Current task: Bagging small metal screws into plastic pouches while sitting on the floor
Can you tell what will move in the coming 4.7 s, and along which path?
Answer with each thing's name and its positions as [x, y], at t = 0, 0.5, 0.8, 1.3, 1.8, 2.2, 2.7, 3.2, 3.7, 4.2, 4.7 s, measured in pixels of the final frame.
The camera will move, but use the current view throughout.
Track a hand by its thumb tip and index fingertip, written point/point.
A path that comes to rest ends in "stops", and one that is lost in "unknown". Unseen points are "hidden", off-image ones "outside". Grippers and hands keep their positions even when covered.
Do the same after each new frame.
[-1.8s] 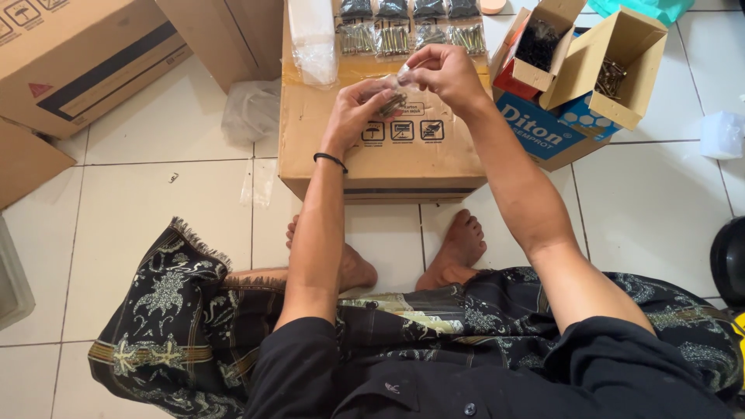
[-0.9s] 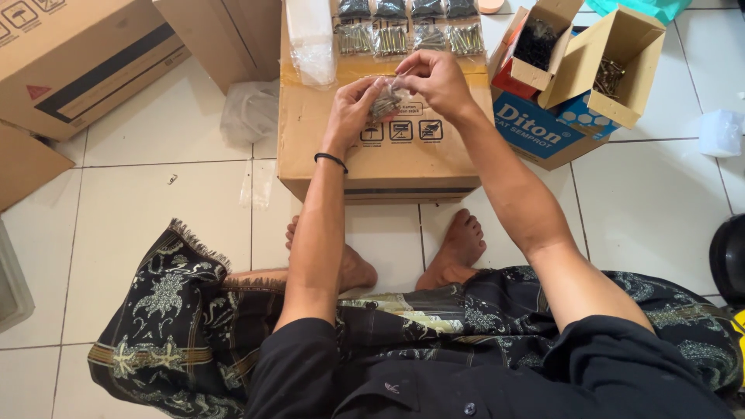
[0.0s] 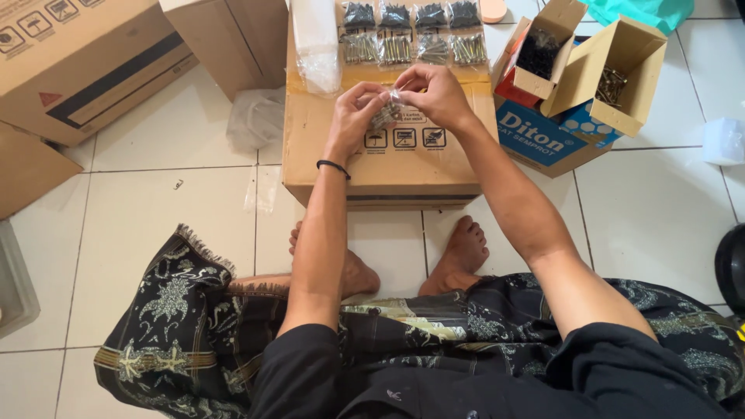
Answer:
clear plastic pouch of screws: [387, 112] [384, 113] [381, 107] [379, 94] [386, 98] [387, 101] [389, 104] [392, 107] [393, 101] [394, 100] [386, 98]
left hand: [388, 97]/[388, 95] [386, 98]/[386, 97] [378, 93]/[382, 90] [368, 84]/[372, 69] [393, 108]/[385, 93] [390, 103]/[385, 93] [393, 106]/[386, 92] [395, 110]/[386, 80] [387, 102]/[383, 94] [383, 101]/[383, 96] [376, 92]/[376, 84]
right hand: [393, 97]/[394, 88] [390, 101]/[390, 92] [402, 103]/[382, 78] [375, 110]/[372, 95] [389, 106]/[394, 99] [390, 103]/[393, 103] [389, 104]/[388, 91] [387, 97]/[394, 99] [397, 87]/[397, 91] [415, 80]/[410, 76] [623, 61]/[615, 69]

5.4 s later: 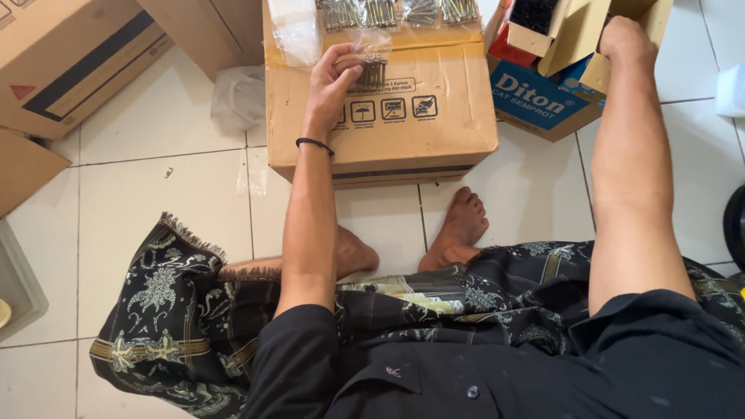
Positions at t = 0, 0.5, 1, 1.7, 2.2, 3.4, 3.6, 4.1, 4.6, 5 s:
clear plastic pouch of screws: [371, 69] [371, 70] [377, 71] [376, 74] [376, 77] [376, 79] [374, 81] [380, 84] [380, 83] [377, 77]
brass-colored screw: hidden outside [534, 13] [375, 46] [372, 49] hidden hidden hidden hidden hidden
left hand: [360, 69]/[357, 50] [361, 67]/[358, 48] [375, 79]/[369, 59] [379, 80]/[371, 63] [379, 82]/[373, 60] [375, 83]/[373, 61] [378, 84]/[372, 59] [386, 89]/[378, 60] [383, 89]/[376, 63] [381, 87]/[377, 69]
right hand: [603, 42]/[606, 39] outside outside [377, 41]/[375, 31] [369, 48]/[374, 38] [358, 76]/[362, 70] [365, 82]/[363, 70] [372, 66]/[374, 65] [382, 50]/[381, 42] outside

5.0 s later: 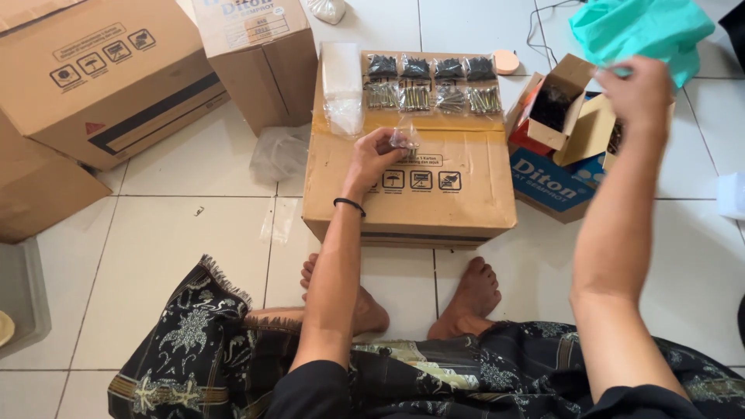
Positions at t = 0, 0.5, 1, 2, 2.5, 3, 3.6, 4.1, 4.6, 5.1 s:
left hand: [407, 153]/[406, 138] [414, 154]/[408, 136] [414, 156]/[409, 140] [406, 142]/[412, 132] [397, 130]/[414, 135] [410, 157]/[417, 136] [392, 151]/[408, 133] [397, 150]/[407, 134] [408, 148]/[406, 132] [409, 147]/[406, 136]
right hand: [593, 69]/[603, 74] [615, 148]/[614, 153] [616, 150]/[619, 155] unknown

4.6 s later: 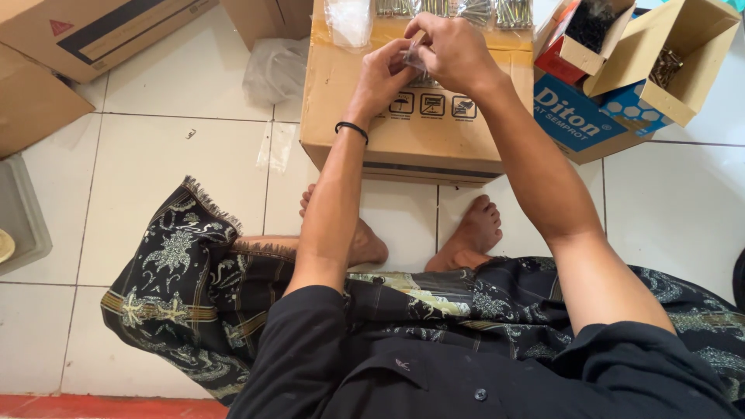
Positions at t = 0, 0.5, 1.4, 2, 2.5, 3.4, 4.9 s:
clear plastic pouch of screws: [421, 72] [427, 71] [426, 72] [417, 72] [412, 65] [419, 50] [420, 56]
left hand: [423, 70]/[422, 49] [424, 69]/[422, 54] [418, 61]/[422, 48] [408, 69]/[418, 44] [402, 47]/[409, 46] [416, 71]/[414, 48] [420, 68]/[408, 55]
right hand: [414, 49]/[409, 35] [414, 46]/[420, 39] [424, 46]/[423, 32] [410, 61]/[414, 57] [454, 25]/[442, 13] [418, 56]/[426, 50] [419, 66]/[420, 46]

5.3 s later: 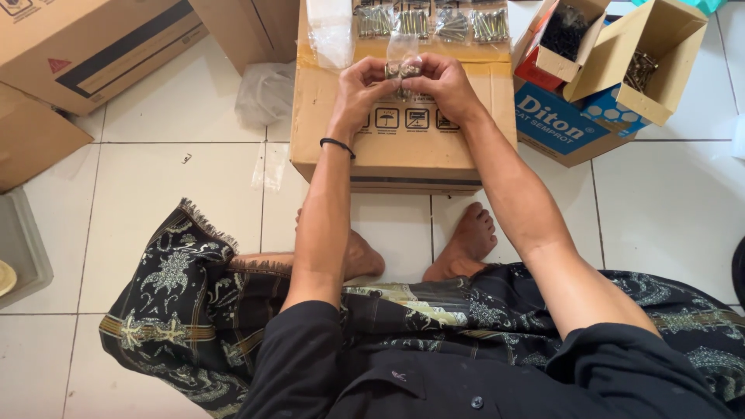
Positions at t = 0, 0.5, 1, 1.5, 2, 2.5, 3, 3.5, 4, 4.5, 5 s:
clear plastic pouch of screws: [403, 73] [401, 82] [395, 87] [398, 83] [398, 79] stops
left hand: [399, 83]/[395, 71] [394, 80]/[397, 42] [389, 88]/[394, 68] [393, 76]/[382, 16] [390, 87]/[391, 71] [385, 80]/[382, 77] [391, 86]/[387, 75] [393, 87]/[393, 69] [386, 88]/[395, 68] [391, 87]/[383, 67] [393, 83]/[387, 67]

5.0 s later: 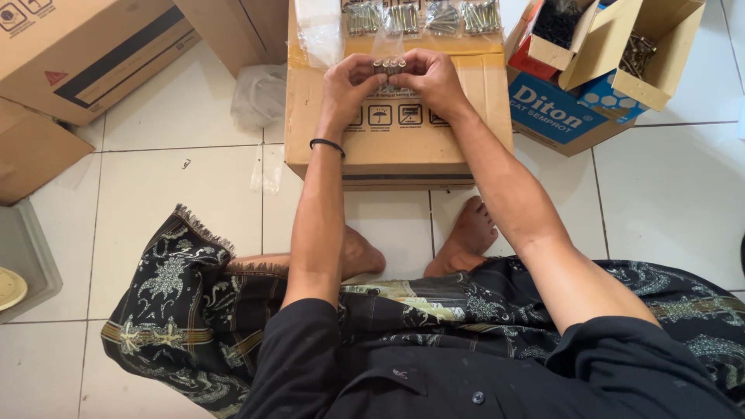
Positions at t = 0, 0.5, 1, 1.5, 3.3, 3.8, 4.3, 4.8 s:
brass-colored screw: hidden hidden hidden hidden hidden hidden [415, 24] [388, 52]
left hand: [386, 79]/[380, 64] [378, 76]/[377, 66] [385, 79]/[380, 63] [385, 80]/[381, 66] [376, 56]/[384, 53] [373, 72]/[382, 52] [381, 73]/[384, 58] [387, 74]/[386, 57]
right hand: [387, 81]/[390, 68] [392, 73]/[391, 67] stops

